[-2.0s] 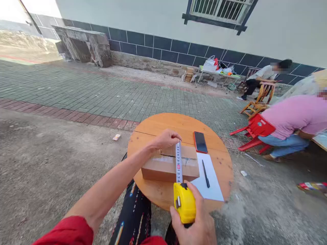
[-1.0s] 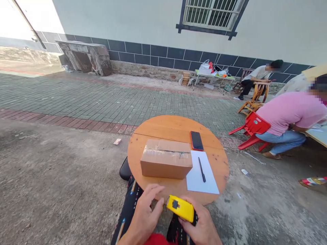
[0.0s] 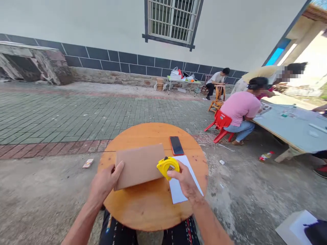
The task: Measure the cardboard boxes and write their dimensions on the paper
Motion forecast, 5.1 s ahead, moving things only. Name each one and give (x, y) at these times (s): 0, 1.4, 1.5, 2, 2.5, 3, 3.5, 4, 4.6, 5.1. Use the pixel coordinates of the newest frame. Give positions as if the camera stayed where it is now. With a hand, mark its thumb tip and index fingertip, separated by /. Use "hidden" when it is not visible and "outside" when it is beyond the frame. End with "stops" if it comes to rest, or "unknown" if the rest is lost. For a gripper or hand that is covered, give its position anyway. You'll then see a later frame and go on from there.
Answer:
yellow tape measure: (169, 167) (152, 199) (149, 193) (145, 191) (146, 196) (147, 196) (153, 193) (150, 219) (143, 235) (144, 210)
left hand: (122, 165)/(116, 178) (138, 144)/(133, 147) (139, 142)/(136, 144) (142, 143)/(136, 145) (143, 143)/(141, 147) (143, 143)/(141, 147) (139, 139)/(138, 143) (128, 199)/(128, 202) (136, 231)/(139, 219) (135, 219)/(134, 203)
right hand: (167, 173)/(165, 162) (151, 205)/(156, 184) (147, 198)/(151, 178) (136, 195)/(145, 175) (138, 200)/(146, 178) (138, 201)/(147, 180) (149, 197)/(155, 177) (156, 226)/(145, 208) outside/(137, 221) (151, 216)/(139, 201)

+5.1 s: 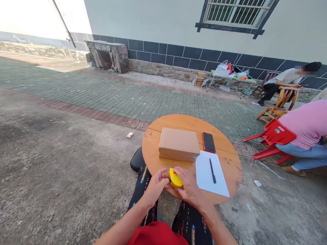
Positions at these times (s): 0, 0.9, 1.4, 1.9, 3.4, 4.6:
yellow tape measure: (176, 178) (176, 163) stops
brown cardboard box: (179, 144) (177, 143) (178, 143) (179, 142) (169, 140) (169, 140)
black pen: (213, 171) (213, 171) (213, 171) (213, 171) (219, 166) (223, 162)
left hand: (170, 181)/(169, 171) (164, 147)/(162, 143) (161, 146)/(159, 141) (159, 148)/(157, 142) (205, 191)/(208, 184) (202, 187)/(205, 182)
right hand: (180, 187)/(173, 171) (192, 159)/(193, 151) (190, 168)/(195, 161) (189, 164)/(195, 156) (221, 167)/(218, 167) (215, 159)/(213, 160)

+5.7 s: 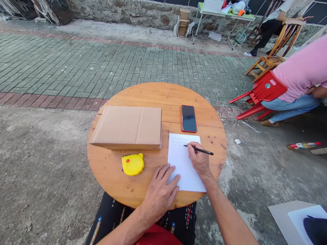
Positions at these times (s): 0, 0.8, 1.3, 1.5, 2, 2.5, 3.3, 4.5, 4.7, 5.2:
black pen: (199, 150) (198, 150) (202, 150) (200, 150) (200, 149) (200, 149) (202, 150) (203, 149) (207, 149) (206, 150)
left hand: (176, 185)/(180, 178) (176, 185)/(180, 177) (176, 185)/(180, 177) (176, 185)/(180, 178) (175, 185)/(180, 178) (175, 185)/(180, 178) (176, 185)/(180, 178) (176, 185)/(180, 177) (176, 184)/(181, 177) (183, 185)/(188, 176)
right hand: (189, 145)/(187, 147) (189, 146)/(187, 148) (191, 145)/(189, 148) (191, 145)/(189, 148) (190, 145)/(188, 148) (190, 145)/(188, 148) (193, 145)/(190, 147) (193, 146)/(191, 148) stops

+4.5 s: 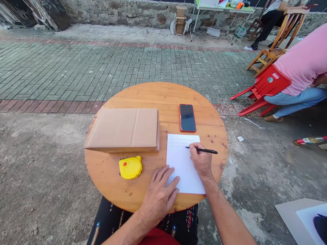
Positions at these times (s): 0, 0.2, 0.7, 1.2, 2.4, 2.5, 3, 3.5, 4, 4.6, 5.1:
black pen: (202, 150) (207, 149) (206, 151) (203, 150) (208, 150) (210, 150) (205, 153) (205, 154) (194, 157) (192, 151) (194, 152)
left hand: (175, 187)/(179, 179) (175, 186)/(180, 180) (182, 187)/(187, 177) (183, 187)/(187, 177) (183, 187)/(187, 177) (182, 187)/(187, 177) (180, 190)/(185, 177) (179, 191)/(186, 177) (180, 191)/(185, 177) (183, 187)/(188, 174) (152, 198)/(158, 186)
right hand: (192, 146)/(190, 148) (195, 144)/(193, 147) (194, 145)/(192, 148) (192, 145)/(190, 148) (197, 145)/(195, 147) (198, 145)/(196, 147) (194, 148)/(192, 149) (195, 148)/(192, 148) (196, 152)/(188, 146) (191, 158)/(189, 151) (194, 159)/(191, 152)

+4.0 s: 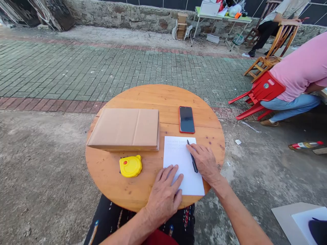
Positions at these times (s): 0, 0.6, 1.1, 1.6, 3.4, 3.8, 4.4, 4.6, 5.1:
yellow tape measure: (131, 166) (131, 166) (131, 166) (131, 166) (131, 166) (131, 166) (137, 183) (129, 203) outside
brown cardboard box: (126, 129) (126, 129) (126, 129) (132, 133) (132, 142) (132, 150) stops
black pen: (193, 157) (190, 151) (193, 151) (187, 162) stops
left hand: (179, 190)/(184, 177) (182, 187)/(187, 174) (152, 195)/(158, 183) (95, 152)/(100, 140) (99, 165)/(102, 145) (110, 170)/(109, 153) (105, 199)/(106, 183) (102, 217)/(115, 199) outside/(121, 241)
right hand: (194, 152)/(187, 147) (190, 158)/(187, 152) (192, 159)/(189, 152) (160, 152)/(163, 138) (161, 148)/(168, 138) unknown

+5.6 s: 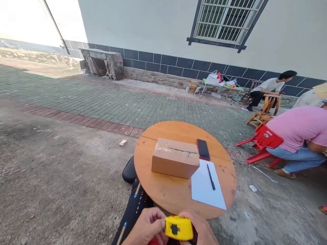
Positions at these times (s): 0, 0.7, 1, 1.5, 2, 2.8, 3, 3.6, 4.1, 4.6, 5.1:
yellow tape measure: (179, 228) (203, 208) (213, 173) (202, 140) (205, 143) (216, 143) (217, 143) (218, 143) (215, 142) (211, 161) (208, 186)
left hand: (169, 219)/(166, 223) (155, 190)/(150, 192) (159, 154)/(157, 156) (160, 133)/(158, 136) (163, 138)/(158, 141) (163, 138)/(159, 140) (164, 138)/(160, 141) (163, 140)/(158, 142) (161, 137)/(156, 139) (178, 148)/(172, 150) (186, 141)/(181, 142)

